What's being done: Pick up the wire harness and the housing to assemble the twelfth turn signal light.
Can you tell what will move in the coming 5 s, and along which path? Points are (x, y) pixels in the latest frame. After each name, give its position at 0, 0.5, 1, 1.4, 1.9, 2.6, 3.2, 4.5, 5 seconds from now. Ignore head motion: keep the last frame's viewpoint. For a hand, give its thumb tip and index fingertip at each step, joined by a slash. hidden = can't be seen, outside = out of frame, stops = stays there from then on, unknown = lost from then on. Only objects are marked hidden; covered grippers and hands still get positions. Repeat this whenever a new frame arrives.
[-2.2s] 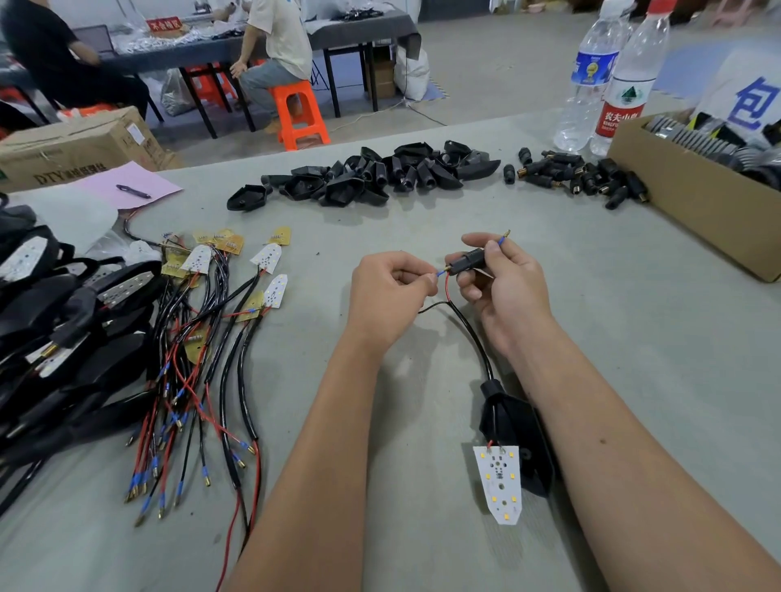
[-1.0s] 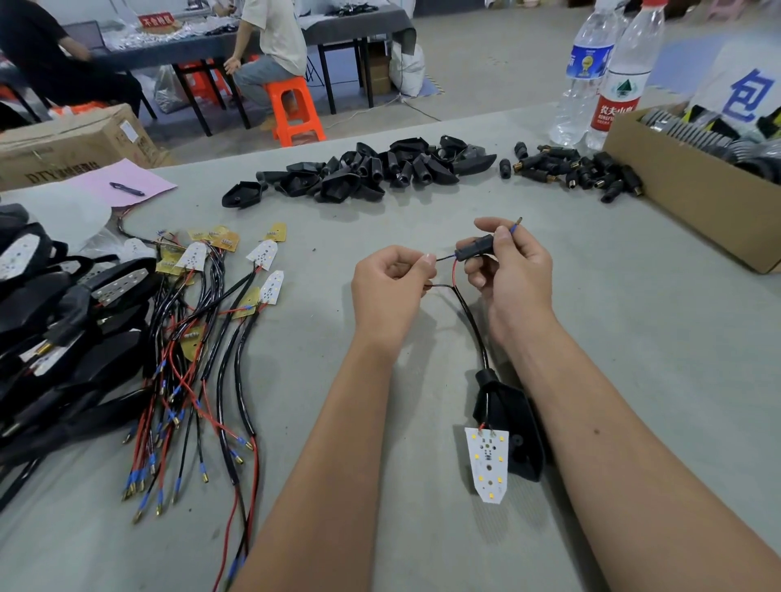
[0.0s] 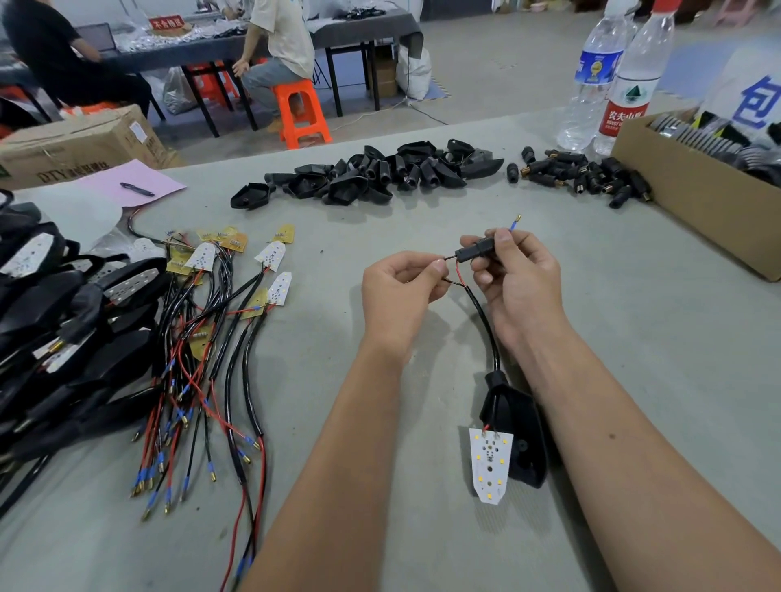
black turn signal housing: (517, 430) (520, 429) (521, 429) (521, 429) (465, 415) (421, 427) (431, 459) (422, 417) (423, 425)
wire harness with LED board: (486, 325) (477, 324) (464, 326) (443, 348) (430, 330) (424, 348) (432, 339) (423, 339) (486, 262)
black threaded mounting stem: (475, 250) (466, 253) (475, 247) (473, 250) (502, 261) (492, 258) (490, 269) (470, 268) (466, 271)
left hand: (437, 268)/(441, 266) (442, 280)/(443, 271) (454, 282)/(451, 278) (467, 269)/(466, 259) (463, 284)/(463, 287) (477, 271)/(469, 257) (475, 294)/(464, 295) (454, 279)/(456, 282) (467, 280)/(466, 285)
right hand: (496, 236)/(489, 240) (484, 234)/(478, 243) (497, 233)/(490, 235) (514, 225)/(495, 225) (563, 232)/(540, 238) (547, 223)/(526, 234) (543, 227)/(524, 242) (502, 239)/(495, 241) (498, 239)/(492, 243)

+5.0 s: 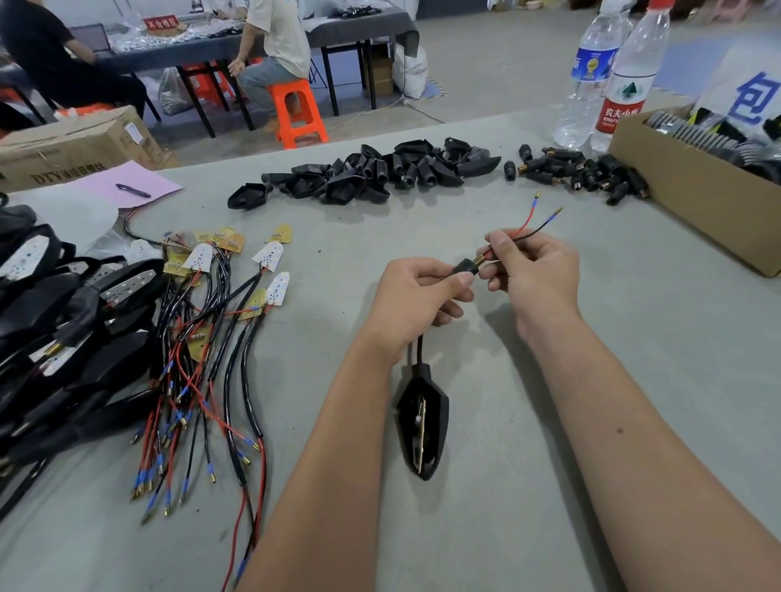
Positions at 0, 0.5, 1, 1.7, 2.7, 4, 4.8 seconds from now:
black turn signal housing: (422, 424) (428, 403) (395, 347) (412, 325) (410, 303) (417, 300) (431, 270)
wire harness with LED board: (484, 260) (434, 319) (499, 253) (507, 244) (520, 227) (514, 239) (538, 237)
black threaded mounting stem: (464, 270) (466, 266) (455, 278) (465, 272) (464, 257) (448, 264) (472, 254)
left hand: (465, 279)/(464, 283) (454, 282)/(458, 289) (440, 298)/(440, 301) (445, 295)/(434, 281) (421, 283)/(428, 277) (427, 272)/(430, 277) (417, 277)/(413, 270)
right hand: (496, 237)/(490, 241) (488, 238)/(486, 242) (523, 234)/(523, 237) (522, 230)/(512, 234) (479, 237)/(479, 236) (455, 255)/(459, 250) (486, 244)/(487, 242)

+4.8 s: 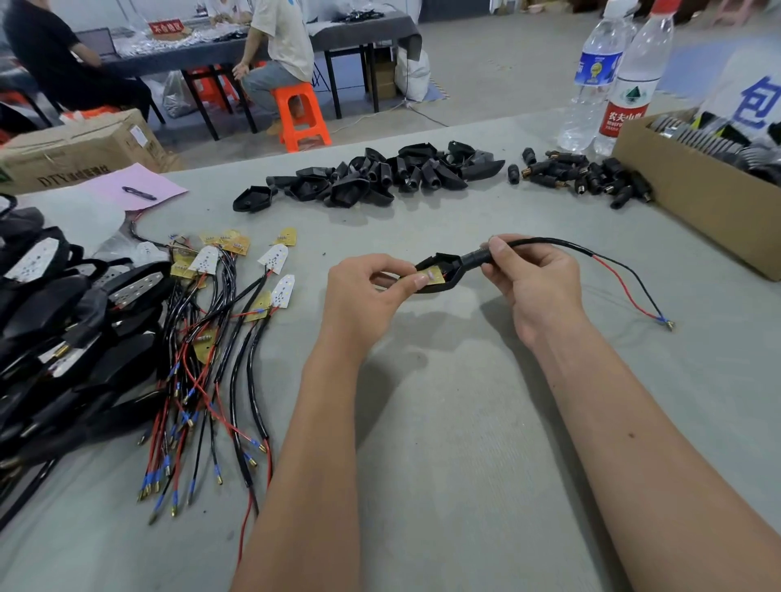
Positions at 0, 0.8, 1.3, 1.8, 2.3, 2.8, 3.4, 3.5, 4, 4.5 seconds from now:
black turn signal housing: (436, 273) (429, 270) (424, 267) (417, 269) (410, 260) (409, 264) (365, 256) (366, 258) (373, 273) (149, 219)
wire harness with LED board: (543, 240) (542, 233) (540, 246) (538, 249) (536, 248) (534, 245) (468, 232) (445, 245) (499, 363) (133, 336)
black threaded mounting stem: (477, 258) (473, 250) (467, 255) (460, 254) (461, 250) (460, 255) (411, 245) (412, 249) (408, 299) (154, 273)
left hand: (422, 280)/(418, 273) (402, 245)/(401, 263) (395, 265)/(387, 269) (395, 258)/(388, 267) (403, 258)/(393, 260) (405, 261)/(395, 270) (358, 255)/(363, 256) (357, 259)/(364, 260) (361, 252)/(373, 273) (133, 350)/(131, 350)
right hand: (491, 247)/(491, 246) (486, 237)/(485, 236) (478, 248)/(479, 242) (470, 249)/(471, 247) (475, 247)/(473, 242) (487, 242)/(479, 251) (492, 217)/(457, 266) (493, 213)/(452, 246) (404, 305)/(409, 308) (140, 262)/(160, 277)

